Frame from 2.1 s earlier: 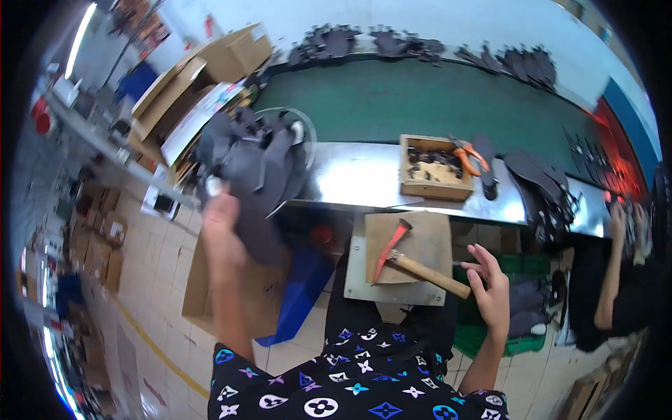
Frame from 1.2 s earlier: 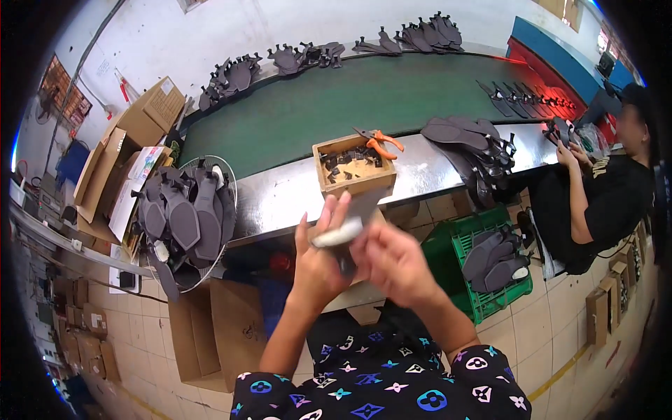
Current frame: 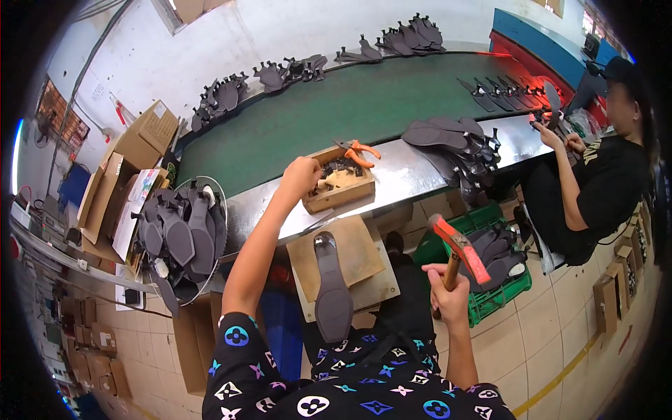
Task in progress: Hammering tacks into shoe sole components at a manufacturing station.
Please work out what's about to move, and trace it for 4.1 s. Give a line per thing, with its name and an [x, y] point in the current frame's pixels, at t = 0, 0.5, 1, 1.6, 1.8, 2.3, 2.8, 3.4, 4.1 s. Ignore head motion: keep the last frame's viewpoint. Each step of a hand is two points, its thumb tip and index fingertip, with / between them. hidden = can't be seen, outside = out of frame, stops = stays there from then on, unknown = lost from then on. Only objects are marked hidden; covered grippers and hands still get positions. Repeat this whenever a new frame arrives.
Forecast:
red-headed hammer with wooden handle: [455, 260] [368, 209] [351, 216] [448, 240] [436, 236] [374, 226] [356, 200] [324, 231] [345, 235]
dark gray heeled shoe sole: [332, 289] [332, 289] [332, 289] [332, 289] [332, 289] [332, 289] [339, 287] [353, 285] [353, 284]
small black heel tip tack: hidden [333, 224] [325, 239] [327, 249] [328, 252] [330, 263] [334, 223] hidden hidden
left hand: [317, 171]/[315, 170] [325, 231]/[325, 236] [329, 248]/[326, 248] [318, 212]/[310, 215] [310, 216]/[304, 219] [331, 273]/[323, 269] [327, 241]/[326, 232] [332, 243]/[327, 229] [332, 241]/[331, 230]
right hand: [430, 271]/[426, 272] [340, 233]/[341, 221] [331, 239]/[333, 237] [414, 247]/[409, 233] [403, 254]/[400, 228] [335, 267]/[333, 258] [342, 231]/[340, 223] [341, 238]/[331, 227] [352, 261]/[349, 237]

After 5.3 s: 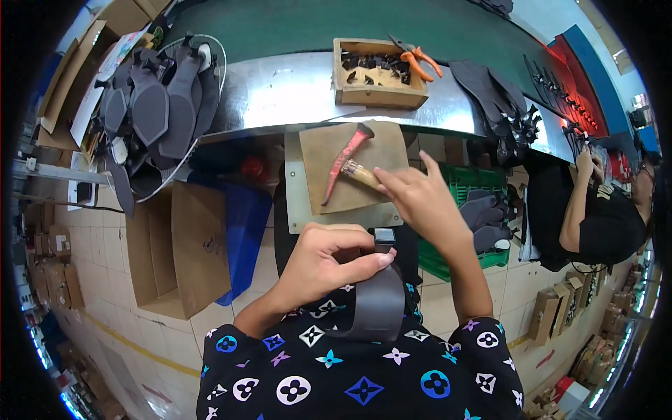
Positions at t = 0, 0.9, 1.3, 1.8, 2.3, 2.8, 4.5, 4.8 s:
red-headed hammer with wooden handle: [362, 174] [371, 186] [371, 186] [371, 186] [371, 186] [371, 186] [493, 193] [517, 172]
dark gray heeled shoe sole: [376, 304] [363, 360] [369, 348] [393, 278] [101, 112] hidden [120, 97] [120, 97]
dark gray heeled shoe sole: hidden hidden hidden hidden hidden [508, 88] [407, 208] [407, 208]
small black heel tip tack: [384, 236] [412, 316] hidden hidden hidden hidden hidden hidden
small black heel tip tack: hidden hidden hidden hidden hidden hidden [403, 69] [447, 148]
left hand: [382, 261]/[378, 256] [394, 341]/[396, 330] [391, 311]/[386, 300] [383, 285]/[394, 243] [81, 110]/[90, 108] [223, 61]/[214, 18] [394, 71]/[386, 71] [439, 165]/[434, 154]
right hand: [390, 189]/[380, 167] [424, 325]/[402, 303] [406, 298]/[386, 269] [452, 221]/[449, 200] [466, 195]/[461, 171] [496, 59]/[495, 68] [467, 177]/[461, 184] [454, 167]/[446, 142]

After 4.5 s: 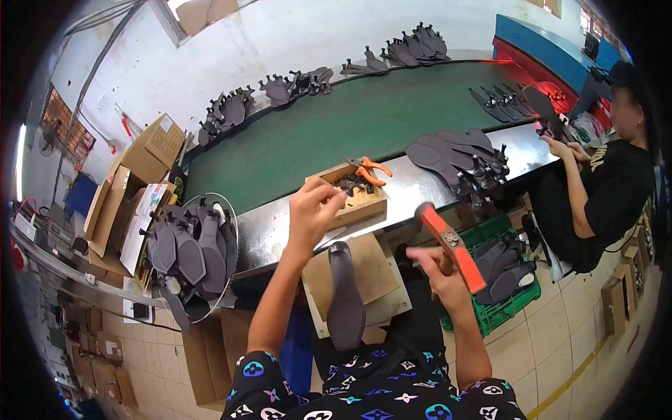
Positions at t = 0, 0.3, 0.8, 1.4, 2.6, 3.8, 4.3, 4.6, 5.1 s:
red-headed hammer with wooden handle: [447, 257] [420, 247] [360, 231] [347, 253] [360, 265] [357, 281] stops
dark gray heeled shoe sole: [344, 299] [344, 299] [352, 303] [361, 307] [363, 307] [365, 388] [363, 377] [377, 353] [166, 307]
small black heel tip tack: [345, 191] [366, 254] [341, 244] hidden hidden [373, 343] [371, 327] hidden hidden
left hand: [338, 197]/[334, 199] [361, 269]/[357, 262] [344, 256]/[336, 246] [343, 263]/[339, 251] [349, 278]/[336, 245] [372, 360]/[387, 368] [372, 342]/[387, 352] [363, 339]/[377, 321] [155, 305]/[153, 297]
right hand: [424, 254]/[424, 261] [374, 266]/[369, 248] [346, 248]/[348, 242] [349, 260]/[346, 249] [368, 280]/[358, 260] [374, 323]/[359, 350] [371, 313]/[360, 330] [396, 283]/[387, 280] [394, 267]/[388, 250]

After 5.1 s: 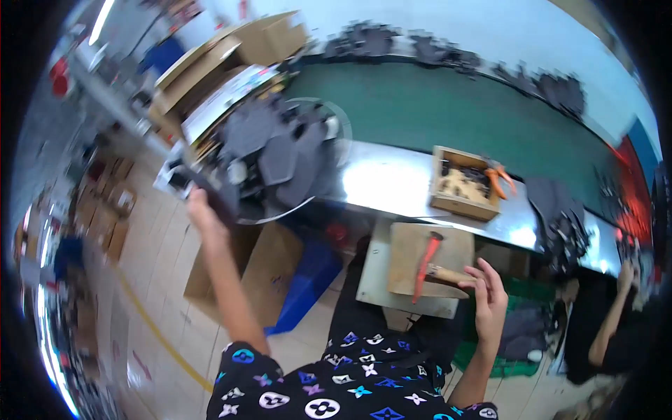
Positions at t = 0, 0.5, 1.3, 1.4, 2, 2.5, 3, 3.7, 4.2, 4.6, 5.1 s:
red-headed hammer with wooden handle: [443, 274] [443, 274] [443, 274] [437, 273] [501, 345] [539, 289] [514, 270] [444, 222] [431, 238] [468, 233] [514, 290]
dark gray heeled shoe sole: [208, 194] [214, 185] [223, 187] stops
dark gray heeled shoe sole: hidden hidden [355, 219] [388, 272] [422, 293] stops
small black heel tip tack: hidden hidden hidden hidden hidden [485, 234] [469, 272] [431, 231] [431, 234] stops
left hand: [199, 187]/[201, 178] [213, 172]/[200, 171] [369, 228]/[342, 187] [385, 238]/[358, 201] [444, 173]/[448, 169] [471, 231]/[473, 238] [451, 274]/[455, 252] [427, 242]/[427, 226] [425, 244]/[427, 231] [430, 245]/[434, 232] [431, 256]/[423, 202]
right hand: [480, 279]/[480, 260] [562, 214]/[576, 209] [428, 274]/[457, 208] [441, 295]/[459, 254] [492, 338]/[490, 343] [512, 282]/[512, 264] [471, 276]/[472, 266] [439, 233]/[445, 229] [441, 250]/[435, 229] [458, 260]/[461, 245] [470, 288]/[483, 260]

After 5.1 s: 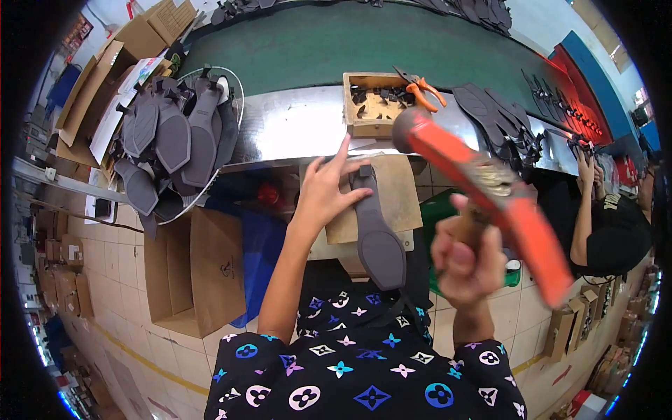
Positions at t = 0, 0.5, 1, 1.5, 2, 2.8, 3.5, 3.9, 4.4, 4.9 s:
red-headed hammer with wooden handle: [478, 210] [401, 194] [368, 201] [372, 210] [372, 210] [452, 262] [488, 286] [475, 258] [471, 160] [424, 161]
dark gray heeled shoe sole: [377, 233] [376, 236] [378, 321] [378, 292] [124, 141] [152, 120] stops
dark gray heeled shoe sole: hidden hidden hidden hidden hidden [333, 147] [375, 211] [370, 225] stops
small black heel tip tack: [365, 171] [376, 209] [390, 261] [422, 222] hidden hidden hidden hidden hidden hidden
small black heel tip tack: hidden hidden hidden hidden hidden hidden hidden hidden [419, 177] [385, 182]
left hand: [372, 192]/[349, 136] [363, 195]/[358, 167] [389, 282]/[392, 290] [383, 269]/[401, 256] [125, 116]/[128, 114] [326, 138]/[314, 103] [377, 139]/[374, 127] [389, 100]/[386, 96] [403, 187]/[417, 183] [380, 195]/[382, 182]
right hand: [424, 217]/[431, 182] [409, 220]/[409, 201] [392, 221]/[384, 198] [423, 228]/[410, 215] [504, 173]/[498, 161] [399, 166]/[372, 133] [472, 283]/[469, 284] [466, 251]/[469, 239] [431, 188]/[423, 178] [394, 183]/[389, 183]

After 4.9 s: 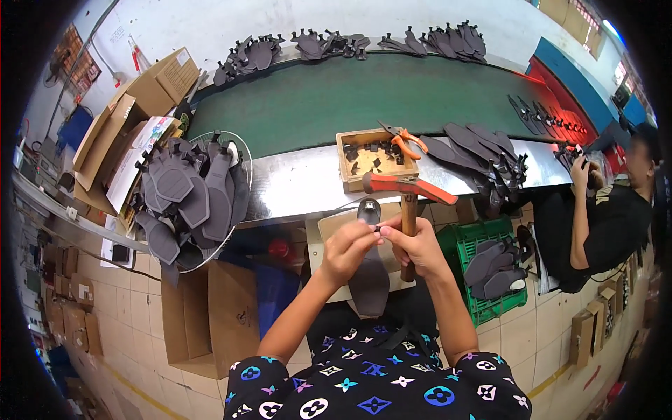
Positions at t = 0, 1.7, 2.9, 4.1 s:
red-headed hammer with wooden handle: [410, 206] [393, 238] [376, 248] [376, 248]
dark gray heeled shoe sole: [369, 268] [378, 276] [374, 364] [372, 353]
small black heel tip tack: [378, 228] hidden [399, 322] hidden
left hand: [376, 239]/[375, 229] [370, 240]/[342, 188] [390, 335]/[402, 345] [381, 309]/[385, 297]
right hand: [386, 228]/[382, 229] [409, 264]/[408, 240] [404, 330]/[391, 312] [389, 298]/[375, 288]

